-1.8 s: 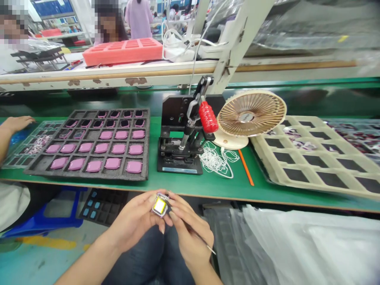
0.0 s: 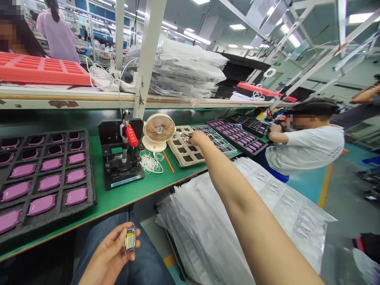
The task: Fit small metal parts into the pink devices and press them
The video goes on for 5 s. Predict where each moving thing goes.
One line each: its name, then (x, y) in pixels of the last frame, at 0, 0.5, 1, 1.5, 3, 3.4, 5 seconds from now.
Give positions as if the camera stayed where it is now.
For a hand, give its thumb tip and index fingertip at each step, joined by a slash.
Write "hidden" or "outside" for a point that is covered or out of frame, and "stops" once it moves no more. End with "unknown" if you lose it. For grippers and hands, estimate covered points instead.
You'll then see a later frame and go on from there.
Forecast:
pink device with yellow-edged battery: (130, 240) (131, 239) (130, 240) (131, 222) (121, 209) (122, 211) hidden
black tweezers: (192, 134) (192, 134) (196, 128) (202, 119) (139, 223) (140, 224) (277, 176)
small metal part: hidden hidden hidden (197, 127) (124, 218) (126, 221) hidden
left hand: (127, 231)/(131, 223) (128, 229)/(132, 223) (128, 231)/(132, 224) (126, 219)/(130, 207) (118, 211)/(114, 204) (119, 213)/(116, 207) unknown

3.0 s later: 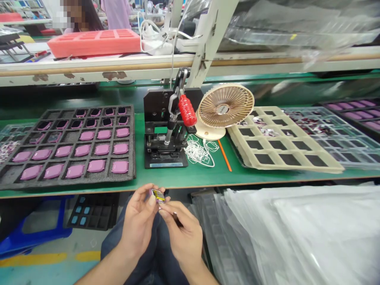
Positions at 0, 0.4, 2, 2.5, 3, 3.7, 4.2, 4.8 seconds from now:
pink device with yellow-edged battery: (158, 196) (159, 198) hidden hidden outside (174, 236) (171, 226) (171, 226)
black tweezers: (176, 219) (177, 220) outside outside outside outside (205, 262) (200, 267)
pink back cover: hidden hidden hidden hidden outside (186, 227) (174, 227) (173, 227)
right hand: (162, 209)/(158, 206) (164, 211)/(162, 209) outside outside outside (189, 240)/(188, 232) (177, 240)/(175, 232) (177, 241)/(175, 230)

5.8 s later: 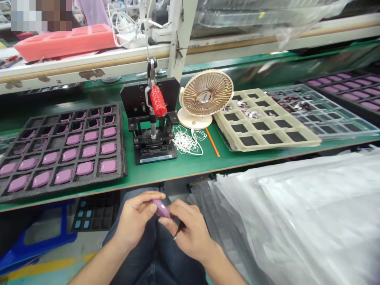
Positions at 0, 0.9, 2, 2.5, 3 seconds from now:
pink device with yellow-edged battery: (161, 209) (158, 159) hidden hidden hidden
black tweezers: (178, 230) hidden (189, 164) hidden hidden
pink back cover: (161, 208) (159, 159) hidden hidden hidden
red-handled press lever: (158, 101) (164, 97) (143, 37) stops
closed pink device: hidden hidden (181, 152) (61, 141) (54, 146)
left hand: (157, 205)/(160, 197) (154, 161)/(161, 157) (151, 150)/(160, 139) (161, 155)/(158, 143) (157, 153)/(155, 142)
right hand: (163, 216)/(165, 216) (161, 94)/(146, 73) (181, 159)/(182, 147) (55, 147)/(61, 138) (54, 54)/(78, 70)

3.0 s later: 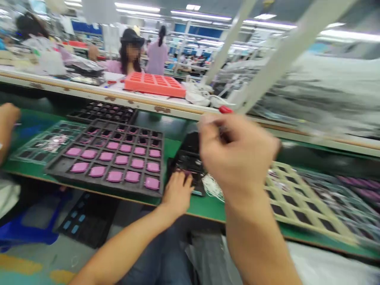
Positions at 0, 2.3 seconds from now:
left hand: (193, 188)/(194, 177) (57, 144)/(62, 144)
right hand: (201, 119)/(198, 124) (157, 163)/(158, 168)

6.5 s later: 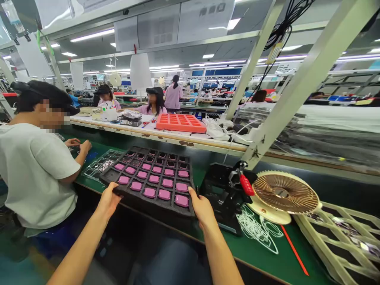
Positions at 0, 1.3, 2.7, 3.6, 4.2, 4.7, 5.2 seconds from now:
black tweezers: (198, 192) (281, 283) outside (313, 271) outside hidden hidden
black foam tray of pink devices: (150, 175) (191, 191) stops
pink device with yellow-edged battery: (135, 163) (140, 162) (209, 266) (226, 272) outside outside outside
left hand: (116, 180)/(118, 180) (144, 157)/(141, 156) (217, 260)/(216, 254) (226, 260)/(229, 257) (234, 280)/(236, 280) outside outside
right hand: (188, 187)/(184, 196) (256, 263)/(250, 263) outside/(227, 279) (286, 242)/(282, 245) outside outside (373, 261)/(377, 254)

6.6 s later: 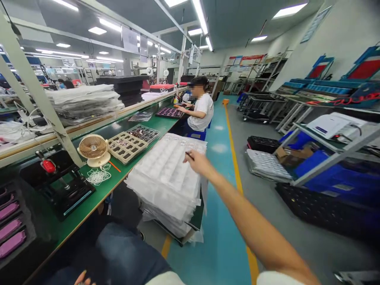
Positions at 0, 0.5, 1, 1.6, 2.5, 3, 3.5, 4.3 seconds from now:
black tweezers: (189, 155) (159, 178) (125, 204) (113, 206) (121, 204) (182, 142) (181, 135) (104, 206)
pink device with yellow-edged battery: hidden hidden hidden (94, 208) (106, 203) (112, 214) (110, 220) (82, 230)

